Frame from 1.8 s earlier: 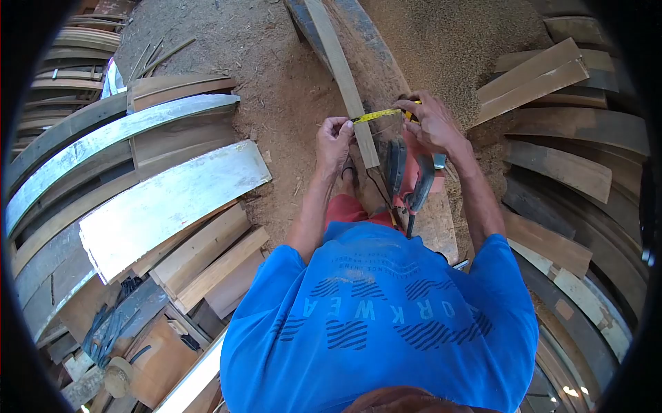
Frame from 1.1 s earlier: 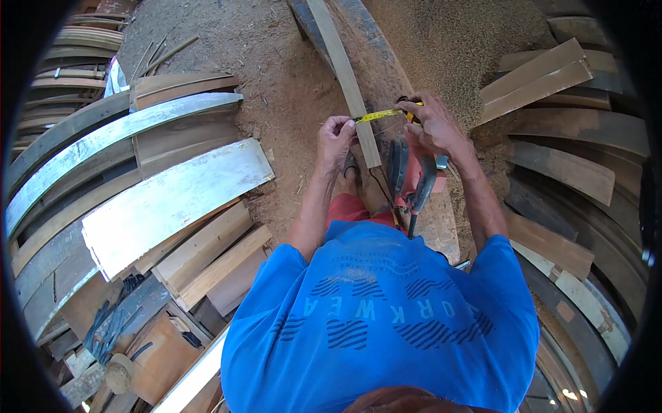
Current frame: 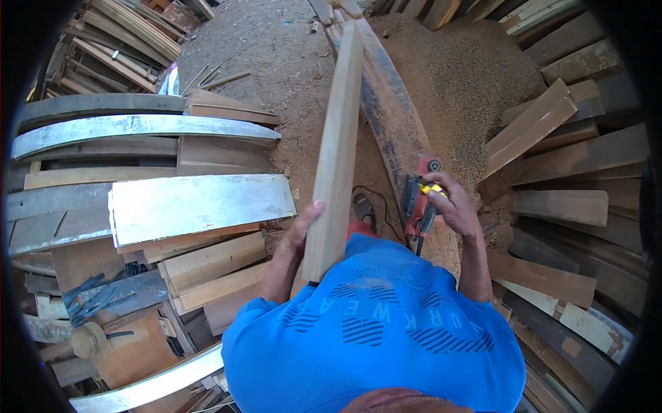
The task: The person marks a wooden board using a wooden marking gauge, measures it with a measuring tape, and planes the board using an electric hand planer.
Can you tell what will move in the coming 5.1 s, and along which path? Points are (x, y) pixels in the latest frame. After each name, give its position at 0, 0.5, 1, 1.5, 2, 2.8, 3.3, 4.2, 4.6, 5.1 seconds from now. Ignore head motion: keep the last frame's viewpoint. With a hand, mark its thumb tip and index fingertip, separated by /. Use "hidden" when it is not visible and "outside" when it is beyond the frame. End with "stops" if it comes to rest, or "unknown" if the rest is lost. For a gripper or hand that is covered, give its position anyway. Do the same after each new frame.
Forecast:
long light wooden board: (339, 139) (354, 146) (345, 148) (347, 154) (349, 153) (345, 149) (327, 150) (328, 147) (329, 143) (328, 138)
yellow and black tape measure: (433, 191) (371, 216) (348, 234) (393, 214) (401, 223) (403, 215) (406, 217) (388, 204) (389, 205) (394, 202)
left hand: (318, 199)/(341, 202) (344, 224)/(339, 196) (337, 225)/(342, 215) (325, 208)/(337, 198) (335, 205)/(340, 198) (341, 230)/(340, 195) (312, 204)/(314, 191) (307, 199)/(330, 201) (307, 198)/(330, 201) (310, 200)/(325, 192)
right hand: (429, 194)/(426, 182) (367, 225)/(365, 202) (347, 244)/(342, 217) (391, 222)/(393, 202) (395, 234)/(398, 212) (400, 222)/(401, 203) (400, 223)/(401, 204) (384, 214)/(383, 195) (385, 214)/(383, 196) (389, 210)/(389, 179)

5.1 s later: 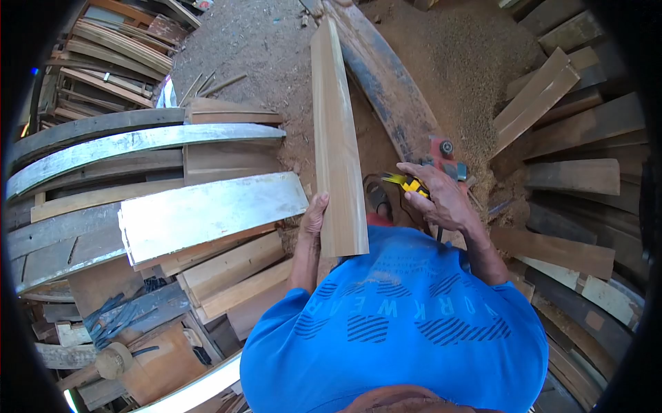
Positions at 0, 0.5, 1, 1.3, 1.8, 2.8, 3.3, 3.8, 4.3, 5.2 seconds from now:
long light wooden board: (336, 129) (352, 110) (360, 76) (363, 72) (377, 76) (381, 47) (388, 95) (395, 56) (400, 47) (368, 65)
yellow and black tape measure: (415, 188) (429, 189) (493, 203) (466, 234) (461, 244) stops
left hand: (325, 195)/(339, 184) (359, 190)/(333, 158) (308, 154)/(309, 123) (308, 95)/(309, 84) (356, 70)/(357, 59) (396, 65)/(374, 55) (383, 166)/(387, 153) (344, 93)/(373, 83) (341, 72)/(370, 63) (406, 154)/(380, 130)
right hand: (409, 197)/(406, 164) (429, 199)/(422, 170) (489, 206)/(495, 195) (459, 235)/(472, 227) (472, 137)/(486, 106) (436, 152)/(442, 132) (423, 148)/(407, 154) (474, 179)/(470, 182) (465, 180)/(454, 178) (410, 186)/(418, 175)

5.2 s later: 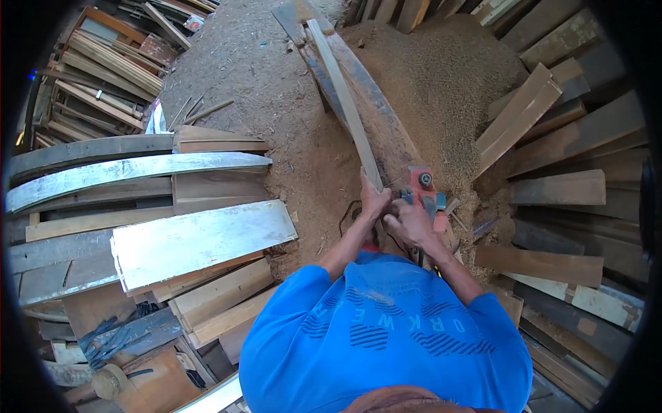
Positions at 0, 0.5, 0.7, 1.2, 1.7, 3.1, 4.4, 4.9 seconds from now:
long light wooden board: (346, 101) (351, 99) (354, 105) (357, 115) (355, 113) (361, 126) stops
red electric hand planer: (424, 204) (422, 207) (425, 206) (406, 195) (359, 106) (343, 84) (325, 51) (356, 108)
left hand: (385, 188)/(360, 164) (385, 153)/(358, 130) (389, 197)/(370, 160) (398, 185)/(383, 164) (395, 188)/(382, 167) (396, 198)/(377, 172) (363, 202)/(358, 195) (325, 227)/(324, 225)
right hand: (388, 220)/(397, 208) (415, 213)/(418, 212) (423, 202)/(426, 202) (413, 203)/(410, 208) (353, 94)/(361, 111) (340, 65)/(341, 78) (315, 29)/(320, 44) (353, 93)/(355, 105)

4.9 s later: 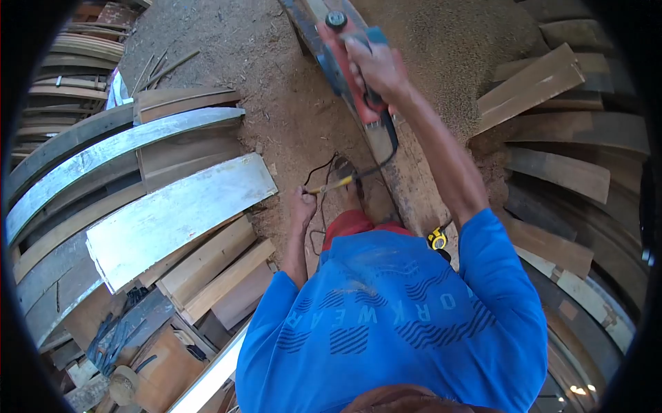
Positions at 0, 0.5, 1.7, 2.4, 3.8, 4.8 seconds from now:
long light wooden board: (362, 108) (362, 108) (309, 2) (335, 39) (420, 103) (361, 109)
red electric hand planer: (352, 64) (395, 183) outside (434, 109) (437, 188) (442, 185)
left hand: (309, 194)/(307, 191) (318, 212)/(317, 208) (313, 39)/(302, 37) (328, 66)/(307, 72) (281, 82)/(401, 30) (391, 181)/(366, 151)
right hand: (348, 44)/(349, 60) (401, 197)/(397, 195) outside (435, 101)/(433, 111) (434, 173)/(433, 189) (445, 170)/(441, 183)

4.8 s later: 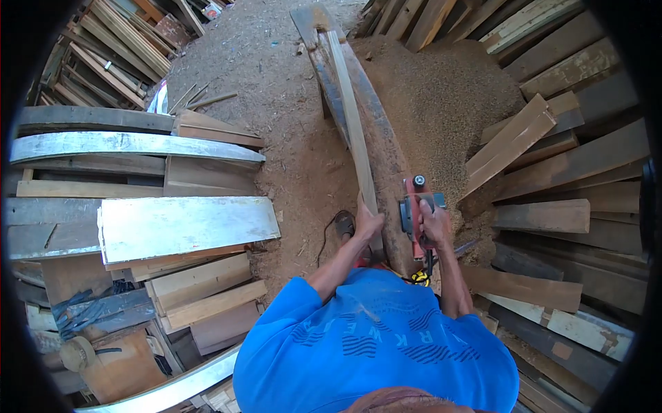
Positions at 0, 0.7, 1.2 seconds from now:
long light wooden board: (355, 132) (352, 98) (352, 98)
red electric hand planer: (420, 215) (385, 180) (347, 78)
left hand: (380, 215)/(362, 190) (386, 254)/(392, 245) (333, 211)/(330, 209)
right hand: (422, 201)/(420, 214) (385, 183)/(385, 194) (340, 58)/(345, 73)

